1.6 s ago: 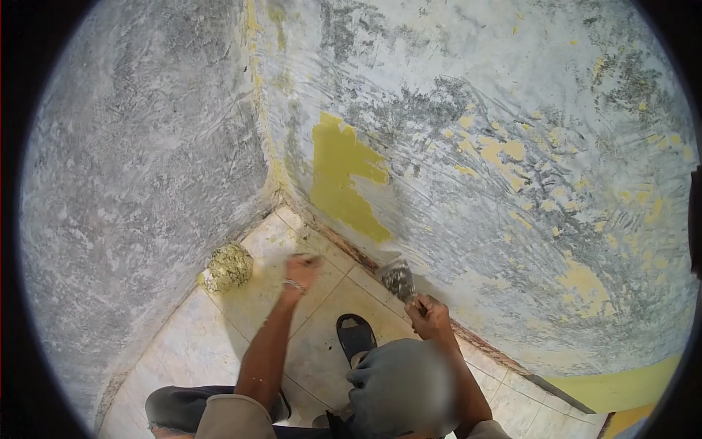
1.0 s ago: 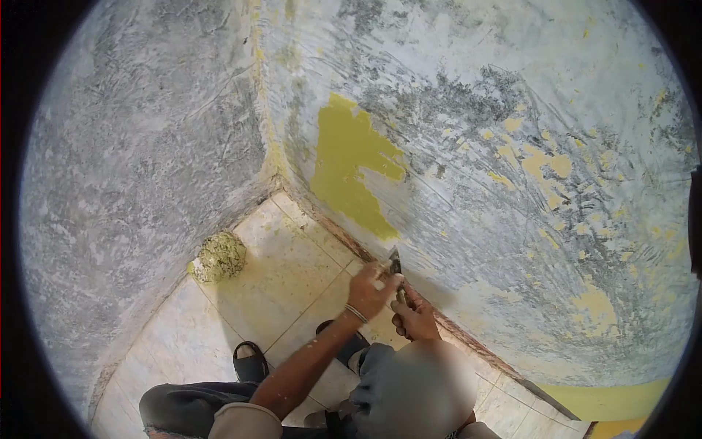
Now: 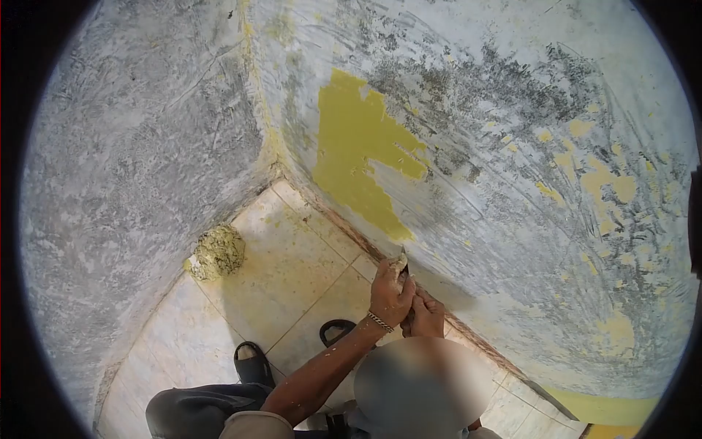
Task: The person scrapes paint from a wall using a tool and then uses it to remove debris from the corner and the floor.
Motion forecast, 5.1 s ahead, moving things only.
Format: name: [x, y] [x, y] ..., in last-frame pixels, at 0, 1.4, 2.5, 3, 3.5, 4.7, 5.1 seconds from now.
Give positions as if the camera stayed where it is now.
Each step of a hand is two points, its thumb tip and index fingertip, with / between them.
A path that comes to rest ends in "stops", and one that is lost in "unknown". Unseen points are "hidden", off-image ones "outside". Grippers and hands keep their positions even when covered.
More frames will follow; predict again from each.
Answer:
metal paint scraper: [404, 270] [407, 295] [408, 266] [372, 240] [405, 268] [394, 254] [375, 233]
left hand: [408, 272]/[400, 262] [418, 283]/[400, 284] [412, 268]/[400, 273] [379, 241]/[371, 250] [408, 264]/[397, 267] [399, 257]/[388, 263] [381, 237]/[372, 244]
right hand: [411, 292]/[398, 288] [424, 357]/[410, 333] [415, 285]/[404, 293] [382, 258]/[377, 259] [410, 284]/[400, 293] [400, 278]/[390, 285] [387, 260]/[377, 262]

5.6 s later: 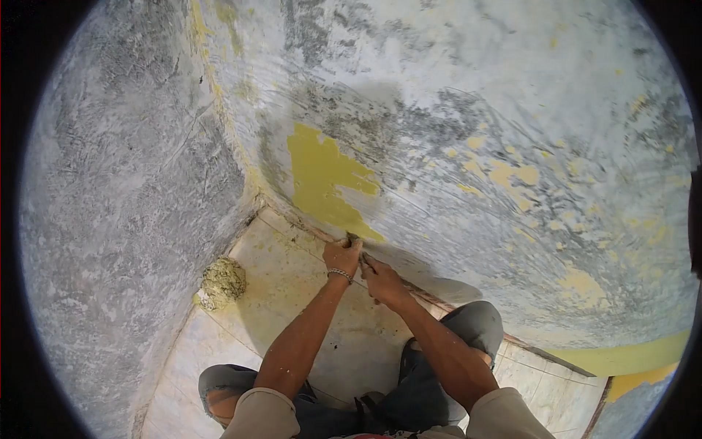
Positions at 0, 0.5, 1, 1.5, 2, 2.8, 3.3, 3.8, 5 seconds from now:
metal paint scraper: [355, 246] [402, 282] [396, 272] [400, 277] [404, 278] [354, 247] [392, 269] [394, 269] [383, 268]
left hand: [357, 240]/[349, 252] [395, 253]/[411, 265] [383, 247]/[400, 263] [390, 246]/[406, 260] [385, 246]/[399, 262] [345, 228]/[359, 241] [376, 244]/[391, 272] [380, 248]/[394, 263] [369, 247]/[383, 270]
right hand: [365, 266]/[362, 263] [409, 299]/[404, 286] [404, 284]/[397, 289] [410, 280]/[406, 293] [411, 301]/[414, 283] [364, 268]/[361, 258] [403, 296]/[404, 289] [395, 296]/[396, 288] [390, 295]/[392, 286]

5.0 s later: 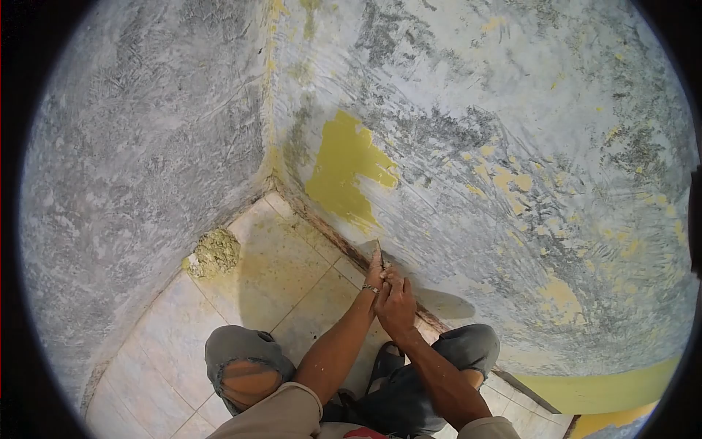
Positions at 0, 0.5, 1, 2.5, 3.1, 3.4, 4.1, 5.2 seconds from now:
metal paint scraper: [381, 261] [355, 243] [356, 236] [372, 253] [369, 254] [361, 245] [389, 261] [394, 262]
left hand: [368, 243]/[378, 265] [344, 229]/[356, 248] [345, 226]/[356, 248] [362, 236]/[376, 247] [357, 233]/[375, 247] [351, 230]/[366, 250] [377, 241]/[394, 258] [382, 243]/[400, 264]
right hand: [386, 284]/[389, 276] [362, 259]/[366, 254] [361, 258]/[365, 253] [375, 273]/[381, 264] [370, 271]/[376, 262] [365, 267]/[372, 257] [394, 286]/[396, 278] [403, 287]/[407, 277]

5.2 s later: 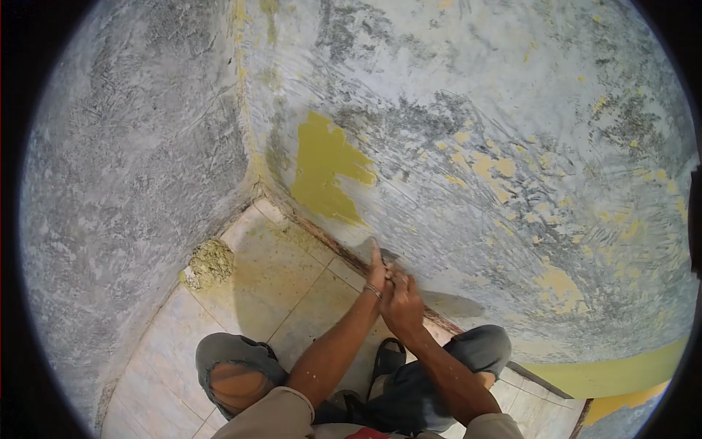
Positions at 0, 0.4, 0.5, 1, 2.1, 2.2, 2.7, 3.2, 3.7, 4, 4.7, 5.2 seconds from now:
metal paint scraper: [383, 260] [359, 248] [353, 245] [429, 283] [381, 257] [380, 257] [341, 236] [359, 247] [368, 255] [365, 251] [374, 249] [335, 222]
left hand: [370, 241]/[391, 262] [349, 232]/[369, 249] [339, 232]/[358, 249] [410, 263]/[432, 285] [365, 236]/[388, 251] [366, 235]/[389, 249] [334, 217]/[351, 233] [346, 226]/[362, 246] [354, 229]/[372, 244] [351, 228]/[369, 247] [360, 228]/[378, 253] [323, 206]/[345, 220]
right hand: [392, 286]/[396, 276] [367, 270]/[372, 262] [357, 265]/[363, 257] [431, 312]/[435, 303] [385, 281]/[388, 272] [384, 283]/[388, 274] [340, 259]/[347, 250] [356, 271]/[362, 257] [366, 277]/[373, 263] [362, 271]/[369, 260] [377, 278]/[382, 265] [340, 252]/[345, 237]

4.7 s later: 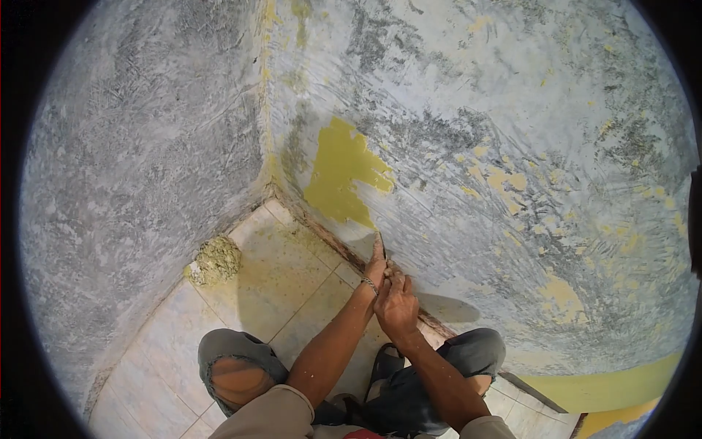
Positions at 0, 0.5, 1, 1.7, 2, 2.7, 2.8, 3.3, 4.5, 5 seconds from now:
metal paint scraper: [385, 255] [347, 226] [356, 235] [376, 244] [363, 238] [357, 235] [367, 242] [367, 245] [412, 244] [391, 220]
left hand: [372, 234]/[388, 259] [336, 210]/[356, 225] [350, 220]/[368, 241] [366, 225]/[382, 249] [351, 214]/[369, 236] [351, 221]/[370, 239] [357, 225]/[373, 242] [365, 224]/[374, 240] [399, 210]/[413, 228] [378, 195]/[392, 210]
right hand: [388, 282]/[394, 270] [352, 256]/[357, 242] [366, 270]/[373, 259] [379, 275]/[384, 262] [359, 265]/[369, 250] [362, 267]/[368, 256] [369, 272]/[375, 259] [370, 272]/[375, 257] [426, 278]/[433, 267] [397, 260]/[401, 244]

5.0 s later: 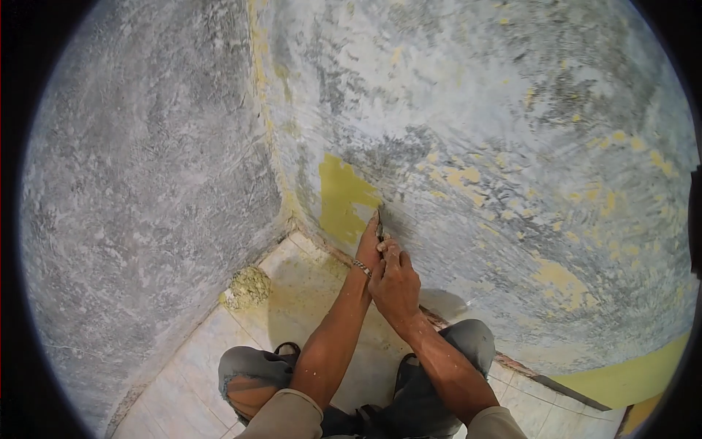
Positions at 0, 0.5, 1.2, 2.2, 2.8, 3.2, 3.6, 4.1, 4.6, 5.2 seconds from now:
metal paint scraper: [381, 230] [379, 231] [366, 222] [378, 227] [330, 200] [385, 229] [324, 192] [382, 224] [323, 188] [376, 217]
left hand: [372, 213]/[385, 224] [374, 211]/[387, 229] [358, 207]/[367, 225] [367, 206]/[379, 231] [325, 188]/[336, 199] [373, 207]/[386, 223] [318, 180]/[328, 195] [371, 203]/[383, 224] [318, 174]/[328, 189] [367, 198]/[380, 220]
right hand: [384, 262]/[385, 248] [390, 261]/[391, 248] [370, 249]/[372, 230] [382, 258]/[384, 242] [335, 224]/[336, 206] [393, 264]/[396, 250] [328, 214]/[331, 200] [389, 258]/[391, 242] [327, 213]/[330, 197] [380, 252]/[383, 236]

